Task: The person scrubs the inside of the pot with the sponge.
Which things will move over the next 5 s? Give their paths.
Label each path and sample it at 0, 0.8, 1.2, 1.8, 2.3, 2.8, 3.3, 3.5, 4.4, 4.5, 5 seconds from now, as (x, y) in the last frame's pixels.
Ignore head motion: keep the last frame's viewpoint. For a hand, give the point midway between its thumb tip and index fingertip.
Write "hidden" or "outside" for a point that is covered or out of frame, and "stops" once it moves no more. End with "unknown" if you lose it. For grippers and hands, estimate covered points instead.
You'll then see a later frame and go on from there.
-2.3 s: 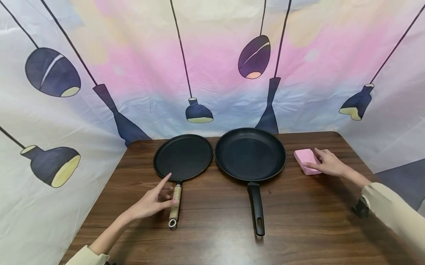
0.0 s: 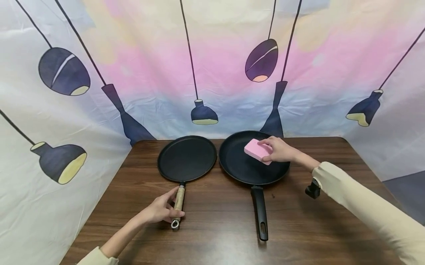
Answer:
pink sponge: (259, 152) (215, 146) (202, 164) (189, 171) (179, 170) (169, 161) (173, 151) (184, 144) (200, 157) (200, 159) (190, 166)
right hand: (255, 151) (212, 149) (197, 166) (186, 173) (175, 175) (165, 164) (170, 153) (180, 147) (196, 161) (195, 163) (185, 170)

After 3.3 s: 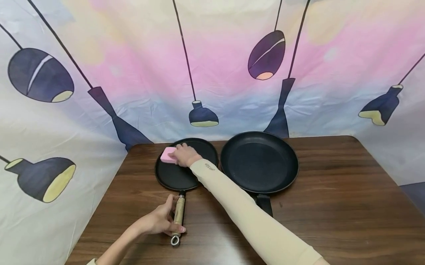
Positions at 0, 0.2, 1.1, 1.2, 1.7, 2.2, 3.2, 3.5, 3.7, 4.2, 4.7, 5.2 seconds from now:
pink sponge: (171, 155) (183, 148) (200, 162) (200, 165) (189, 172) (174, 175) (184, 148) (196, 149) (199, 154) (196, 168) (183, 177) (173, 171)
right hand: (167, 158) (178, 151) (196, 166) (195, 169) (185, 177) (171, 179) (180, 153) (192, 152) (198, 157) (194, 167) (180, 175) (169, 169)

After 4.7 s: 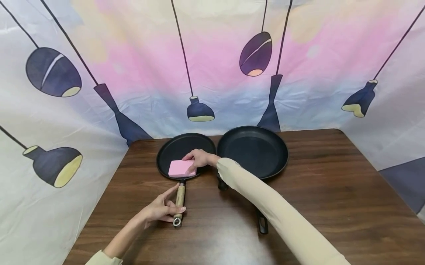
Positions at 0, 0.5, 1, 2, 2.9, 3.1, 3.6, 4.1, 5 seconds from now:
pink sponge: (182, 169) (173, 163) (171, 152) (197, 149) (171, 164) (166, 156) (175, 146) (194, 144) (189, 169)
right hand: (179, 167) (168, 162) (167, 152) (194, 149) (168, 166) (164, 159) (173, 147) (192, 146) (187, 168)

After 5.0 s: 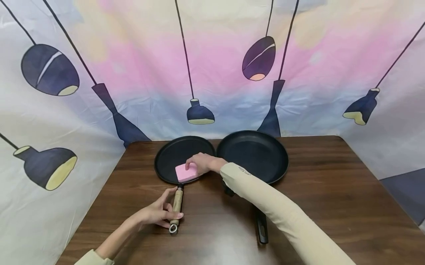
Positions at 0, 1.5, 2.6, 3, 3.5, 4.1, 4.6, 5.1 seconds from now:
pink sponge: (187, 172) (190, 167) (189, 158) (186, 171) (185, 165) (184, 151) (176, 171) (174, 150)
right hand: (186, 172) (186, 170) (187, 161) (183, 174) (182, 166) (181, 155) (173, 174) (172, 153)

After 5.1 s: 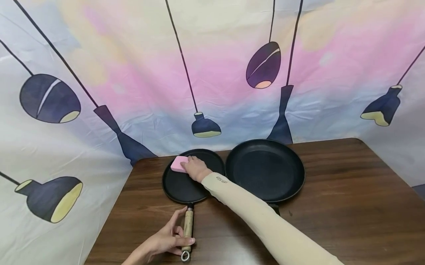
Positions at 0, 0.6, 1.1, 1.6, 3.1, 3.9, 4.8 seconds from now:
pink sponge: (181, 164) (185, 179) (190, 189) (210, 160) (254, 150) (297, 182) (243, 167)
left hand: (185, 223) (185, 222) (185, 221) (185, 222) (276, 236) (270, 236) (273, 230)
right hand: (179, 168) (183, 179) (188, 191) (208, 165) (251, 153) (288, 185) (238, 171)

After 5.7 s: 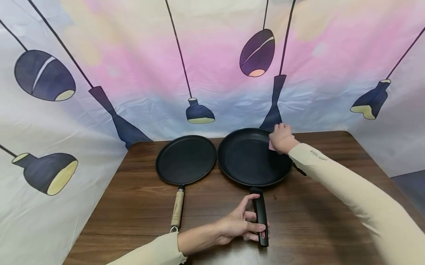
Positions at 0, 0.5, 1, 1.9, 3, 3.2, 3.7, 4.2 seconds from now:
pink sponge: (274, 144) (281, 174) (241, 172) (271, 146) (235, 156) (244, 144) (267, 163) (238, 165)
right hand: (273, 144) (271, 175) (234, 169) (266, 146) (231, 159) (240, 146) (260, 165) (234, 169)

